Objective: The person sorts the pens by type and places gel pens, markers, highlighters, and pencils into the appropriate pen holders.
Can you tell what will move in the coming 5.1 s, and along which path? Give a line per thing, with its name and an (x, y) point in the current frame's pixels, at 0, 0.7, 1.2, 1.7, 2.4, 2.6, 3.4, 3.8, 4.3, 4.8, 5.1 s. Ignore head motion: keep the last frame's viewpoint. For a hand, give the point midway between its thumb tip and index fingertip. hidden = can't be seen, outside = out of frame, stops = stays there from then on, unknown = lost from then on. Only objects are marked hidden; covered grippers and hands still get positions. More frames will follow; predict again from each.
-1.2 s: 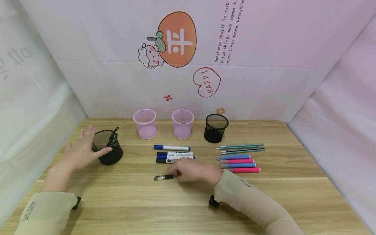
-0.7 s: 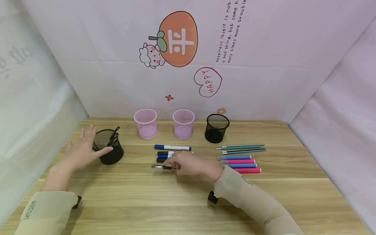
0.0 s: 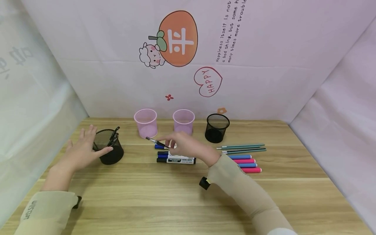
black gel pen: (162, 145) (147, 131) (138, 127) (127, 124) (112, 136) (112, 141) (113, 138) (113, 138) hidden hidden hidden
right hand: (166, 145) (152, 133) (142, 127) (128, 125) (114, 133) (115, 134) (120, 134) (124, 133) (134, 131) (145, 133) (154, 135)

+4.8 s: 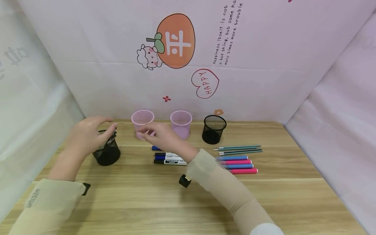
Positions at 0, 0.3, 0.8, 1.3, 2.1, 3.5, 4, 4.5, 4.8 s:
blue-capped whiteboard marker: (157, 148) (157, 148) (157, 148) (157, 148) (157, 148) (169, 149) (169, 148) (170, 141) (169, 138)
left hand: (119, 123) (130, 121) (143, 116) (151, 112) (149, 112) (145, 116) stops
right hand: (143, 134) (152, 136) (166, 138) (174, 141) (174, 146) (172, 149) (172, 148) (175, 143) (175, 140)

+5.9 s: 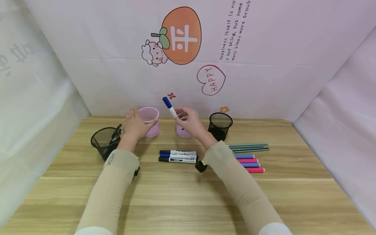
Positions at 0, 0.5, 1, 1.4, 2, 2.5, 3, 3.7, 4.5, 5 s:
blue-capped whiteboard marker: (173, 113) (170, 107) (168, 103) (163, 103) (152, 118) stops
right hand: (178, 115) (173, 109) (171, 105) (166, 104) (165, 108) (167, 110) (168, 114) (173, 124) (179, 145) (181, 150)

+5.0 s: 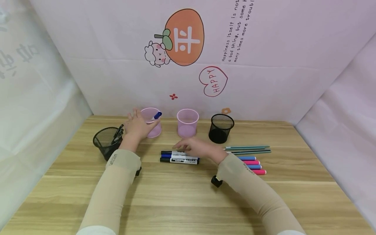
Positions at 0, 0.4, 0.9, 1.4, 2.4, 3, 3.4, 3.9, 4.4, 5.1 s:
black-capped whiteboard marker: (178, 153) (178, 153) (179, 151) (179, 151) (180, 142) (179, 126) (178, 115) (174, 106) (174, 99) (163, 103)
right hand: (183, 151) (182, 152) (181, 151) (180, 150) (183, 143) (184, 126) (182, 116) (177, 105) (178, 98) (168, 100)

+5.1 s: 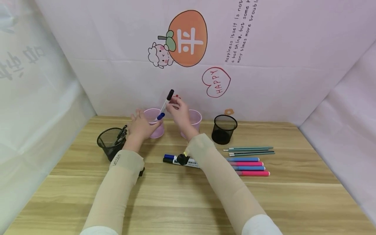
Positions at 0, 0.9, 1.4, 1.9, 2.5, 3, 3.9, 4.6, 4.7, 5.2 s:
black-capped whiteboard marker: (166, 104) (160, 118) stops
right hand: (171, 101) (174, 104) (174, 110) (177, 116) (181, 129) (183, 142) (186, 157) stops

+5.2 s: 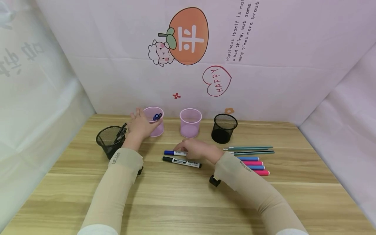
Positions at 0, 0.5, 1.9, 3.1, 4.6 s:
blue-capped whiteboard marker: (182, 153) (183, 151) (180, 116) (168, 96) (152, 118)
right hand: (185, 154) (187, 152) (186, 117) (170, 98) (173, 107)

